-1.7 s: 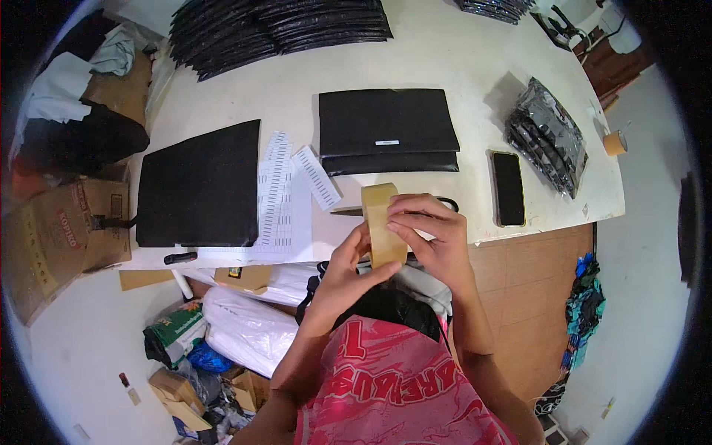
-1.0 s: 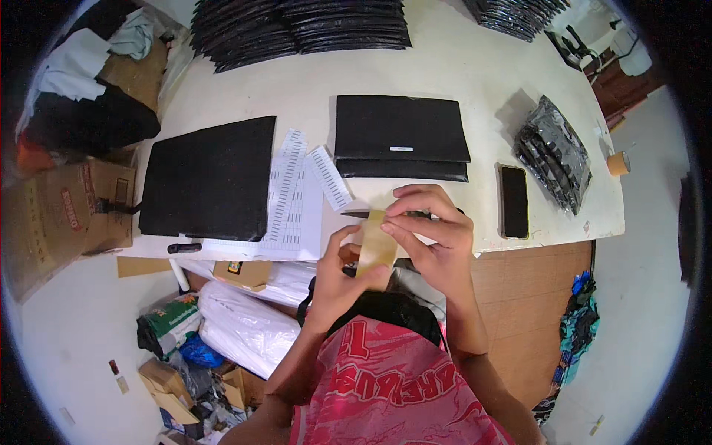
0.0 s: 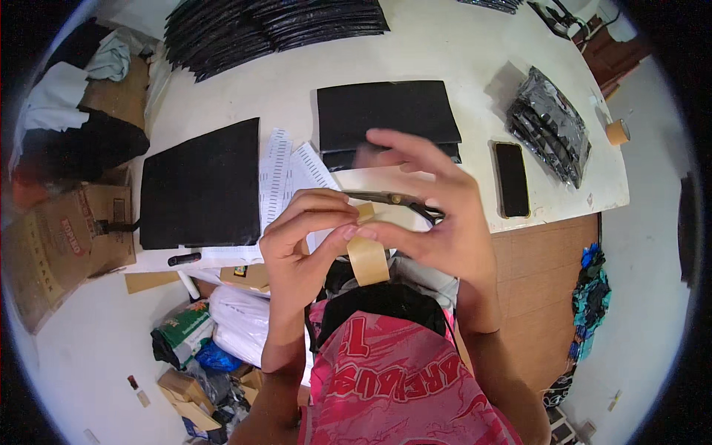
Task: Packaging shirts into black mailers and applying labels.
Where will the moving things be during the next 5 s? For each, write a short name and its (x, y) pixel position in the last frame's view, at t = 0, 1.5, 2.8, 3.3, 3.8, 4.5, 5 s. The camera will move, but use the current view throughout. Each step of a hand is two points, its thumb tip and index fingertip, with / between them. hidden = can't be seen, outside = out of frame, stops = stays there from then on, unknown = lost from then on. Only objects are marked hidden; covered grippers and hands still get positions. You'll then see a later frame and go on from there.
roll of clear packing tape: (366, 245) (356, 214) stops
black-handled scissors: (403, 201) (480, 273) (452, 225) (448, 220) (448, 221) (449, 243) (473, 267)
cut piece of clear tape: hidden hidden hidden hidden hidden (365, 255) (337, 245)
left hand: (354, 231)/(351, 218) (360, 262)/(366, 254) (365, 265)/(378, 268) (367, 264)/(377, 269) (365, 265)/(377, 271) (367, 265)/(359, 253) (357, 279)/(318, 245)
right hand: (379, 223)/(376, 173) (520, 306)/(500, 286) (515, 230)/(497, 217) (510, 228)/(494, 210) (507, 227)/(493, 210) (489, 264)/(490, 241) (511, 294)/(511, 268)

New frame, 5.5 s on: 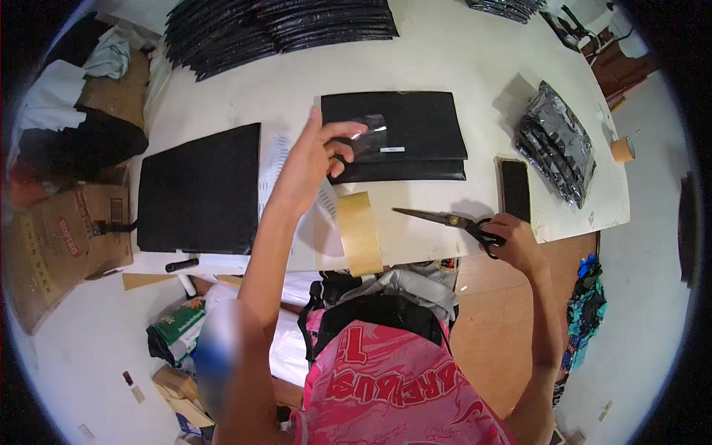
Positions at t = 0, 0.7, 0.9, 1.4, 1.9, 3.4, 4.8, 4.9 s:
cut piece of clear tape: (368, 133) (394, 154) (393, 153) (394, 155) (392, 153) (392, 163) stops
left hand: (313, 112)/(361, 133) (370, 128)/(387, 150) (388, 145)/(387, 144) (387, 151)/(390, 135) (390, 140)/(390, 132) (387, 151)/(387, 138) stops
right hand: (487, 247)/(488, 227) (411, 179)/(407, 167) (408, 178)/(408, 170) (409, 177)/(409, 171) (410, 176)/(407, 166) (411, 190)/(399, 172) stops

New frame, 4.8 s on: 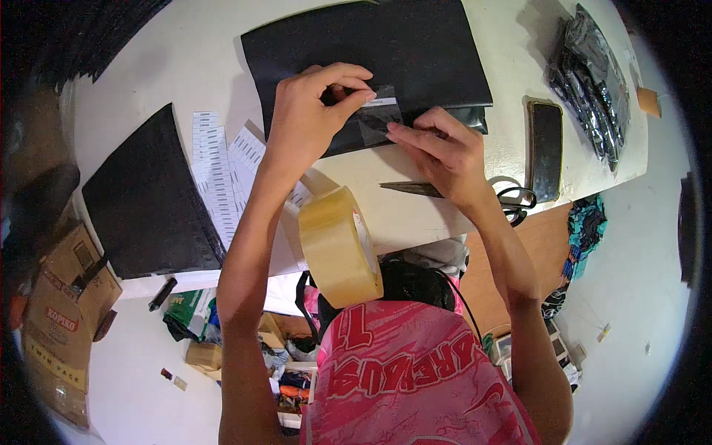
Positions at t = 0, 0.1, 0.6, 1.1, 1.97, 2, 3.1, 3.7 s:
folded black mailer with label: (367, 76) (367, 76) (367, 76) (367, 76) (367, 76) (367, 76) (368, 64) (341, 47)
cut piece of clear tape: (380, 115) (380, 115) (379, 117) (378, 116) (375, 116) (375, 113) (356, 95) (337, 80)
left hand: (366, 97)/(365, 76) (365, 97)/(365, 79) (365, 100)/(367, 78) (364, 99)/(361, 75) (355, 127)/(358, 94) (355, 125)/(356, 95) (286, 83)/(259, 54) (269, 47)/(256, 39)
right hand: (410, 147)/(394, 130) (409, 147)/(393, 130) (408, 149)/(392, 130) (405, 148)/(391, 130) (406, 160)/(398, 139) (405, 161)/(398, 140) (479, 90)/(519, 73) (438, 27)/(442, 21)

